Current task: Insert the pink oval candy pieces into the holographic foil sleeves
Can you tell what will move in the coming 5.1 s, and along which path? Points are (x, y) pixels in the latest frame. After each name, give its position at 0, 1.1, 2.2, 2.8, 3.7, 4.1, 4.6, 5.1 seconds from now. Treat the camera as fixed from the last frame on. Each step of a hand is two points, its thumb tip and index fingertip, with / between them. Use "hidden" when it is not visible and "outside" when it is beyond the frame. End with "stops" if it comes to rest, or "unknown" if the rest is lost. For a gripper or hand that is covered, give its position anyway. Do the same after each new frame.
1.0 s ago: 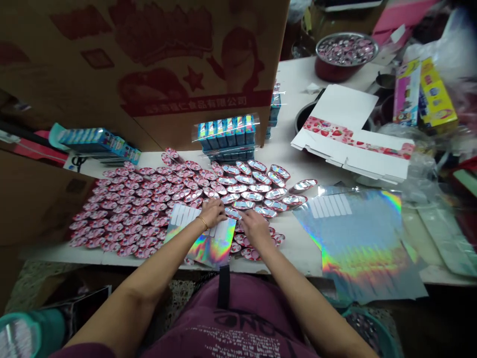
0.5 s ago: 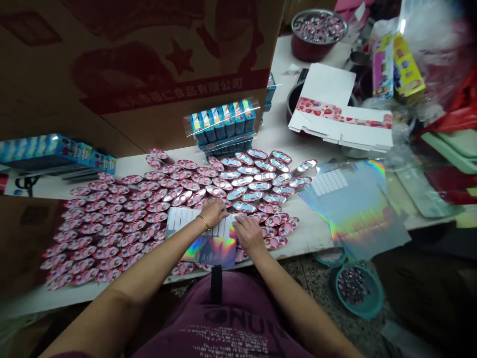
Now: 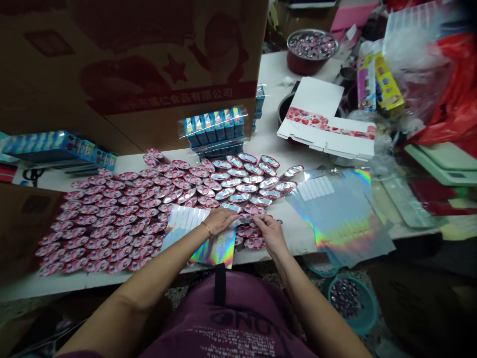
holographic sticker sheet with white backing: (200, 237) (200, 237) (198, 235) (232, 229) (276, 274) (270, 271) (238, 274) (212, 264)
small holographic sticker: (245, 216) (258, 209) hidden hidden hidden hidden hidden hidden
left hand: (238, 216)/(239, 218) (247, 206)/(248, 198) (187, 209)/(180, 202) (193, 229)/(185, 209) (257, 264)/(262, 261) (273, 284)/(279, 269) (207, 252)/(214, 246) (170, 229)/(175, 233)
right hand: (254, 218)/(253, 219) (265, 211)/(265, 208) (223, 224)/(224, 216) (262, 220)/(271, 196) (279, 270)/(271, 241) (281, 260)/(269, 252) (283, 244)/(279, 235) (250, 218)/(248, 221)

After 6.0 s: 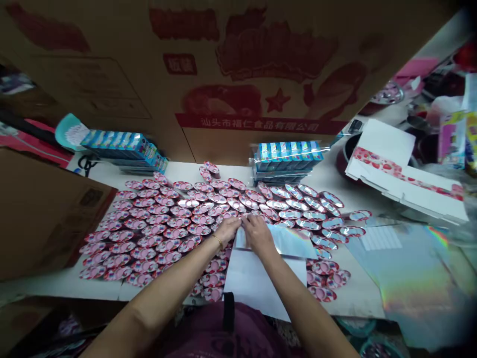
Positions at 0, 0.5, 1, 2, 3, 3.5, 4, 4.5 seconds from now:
holographic sticker sheet with white backing: (268, 265) (269, 257) (267, 249) (265, 248) (265, 248) (260, 252) stops
small holographic sticker: hidden hidden (249, 208) (268, 190) stops
small holographic sticker: hidden hidden hidden hidden hidden hidden (247, 206) (255, 195)
left hand: (245, 220)/(239, 226) (246, 215)/(244, 222) (239, 211)/(239, 212) (264, 183)/(263, 185) (257, 186)/(256, 187) (248, 208)/(245, 209) (238, 209)/(242, 205) (250, 192)/(247, 198)
right hand: (246, 225)/(242, 216) (247, 223)/(241, 212) (260, 207)/(257, 210) (277, 193)/(274, 195) (278, 198)/(275, 196) (255, 211)/(254, 203) (254, 207)/(251, 208) unknown

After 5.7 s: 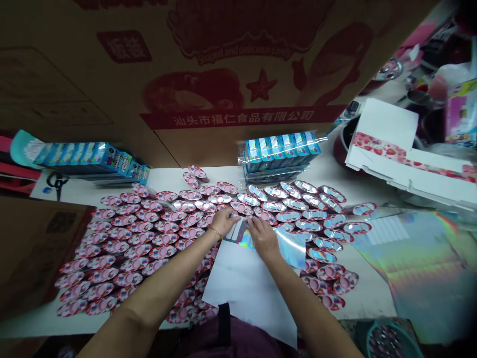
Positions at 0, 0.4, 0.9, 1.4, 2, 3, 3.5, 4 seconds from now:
left hand: (239, 217)/(237, 218) (234, 216)/(232, 217) (234, 216)/(235, 212) (257, 212)/(258, 216) (263, 212)/(260, 215) (261, 209)/(258, 210) (252, 230)/(250, 222) (250, 226)/(251, 225)
right hand: (251, 229)/(246, 220) (255, 220)/(253, 223) (248, 227)/(245, 228) (277, 221)/(276, 221) (278, 222)/(276, 222) (275, 220)/(273, 219) (260, 232)/(260, 223) (268, 236)/(265, 237)

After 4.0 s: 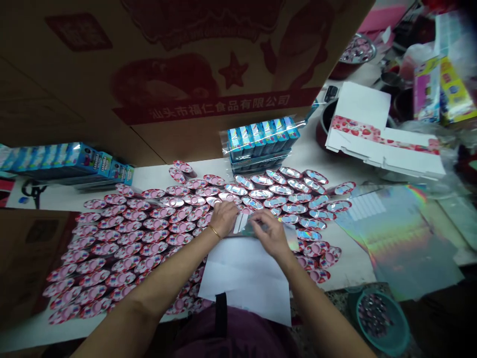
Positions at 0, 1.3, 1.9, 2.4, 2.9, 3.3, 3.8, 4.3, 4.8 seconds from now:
small holographic sticker: hidden hidden hidden hidden (228, 210) (219, 192) (213, 180) stops
left hand: (238, 215)/(239, 214) (222, 197)/(223, 199) (219, 195)/(221, 191) (227, 214)/(229, 213) (221, 210)/(225, 209) (212, 190)/(212, 189) (208, 177)/(207, 171) (204, 177)/(204, 172) (228, 211)/(227, 212)

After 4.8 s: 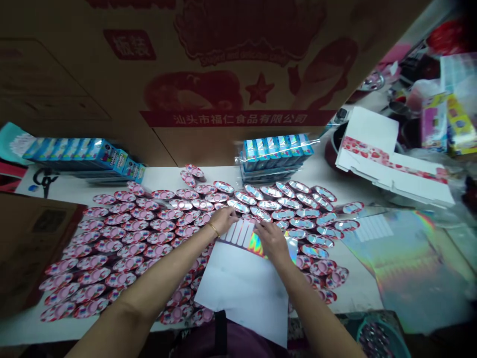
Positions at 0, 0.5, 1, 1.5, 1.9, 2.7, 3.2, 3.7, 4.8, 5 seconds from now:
holographic sticker sheet with white backing: (246, 273) (242, 286) (246, 282) (246, 282) (246, 282) (246, 282) (258, 298) (259, 315) stops
left hand: (238, 219)/(236, 220) (227, 226)/(225, 227) (248, 224)/(250, 226) (256, 230)/(253, 232) (251, 221)/(249, 224) (248, 217)/(250, 212) (252, 231)/(250, 223) (249, 244)/(246, 244) (251, 246)/(255, 249) (252, 238)/(253, 246)
right hand: (257, 232)/(254, 224) (252, 238)/(250, 239) (270, 228)/(270, 228) (272, 233)/(272, 232) (273, 228)/(274, 229) (265, 229)/(265, 224) (271, 244)/(268, 234) (270, 262)/(265, 253) (279, 249)/(276, 248) (277, 246)/(274, 245)

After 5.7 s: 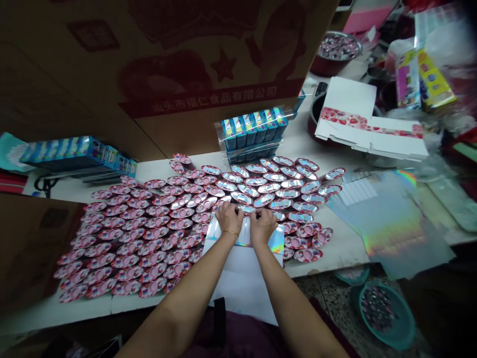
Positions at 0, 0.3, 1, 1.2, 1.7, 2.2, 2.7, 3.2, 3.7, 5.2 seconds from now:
holographic sticker sheet with white backing: (241, 266) (241, 266) (244, 264) (243, 265) (237, 264) (237, 264) (237, 264) (238, 269) (233, 266) (226, 272)
small holographic sticker: hidden hidden hidden (242, 208) (221, 204) (221, 203) hidden hidden hidden hidden
left hand: (239, 209)/(238, 210) (236, 211)/(239, 208) (241, 220)/(241, 218) (238, 216)/(241, 214) (217, 208)/(215, 205) (216, 207)/(212, 203) (213, 219)/(217, 211) (230, 226)/(230, 218) (232, 224)/(231, 229) (191, 216)/(194, 211)
right hand: (257, 211)/(256, 211) (258, 219)/(252, 212) (258, 231)/(253, 231) (252, 212)/(250, 215) (227, 199)/(227, 201) (227, 198)/(227, 200) (230, 206)/(223, 202) (241, 224)/(239, 223) (245, 231)/(239, 228) (207, 199)/(212, 200)

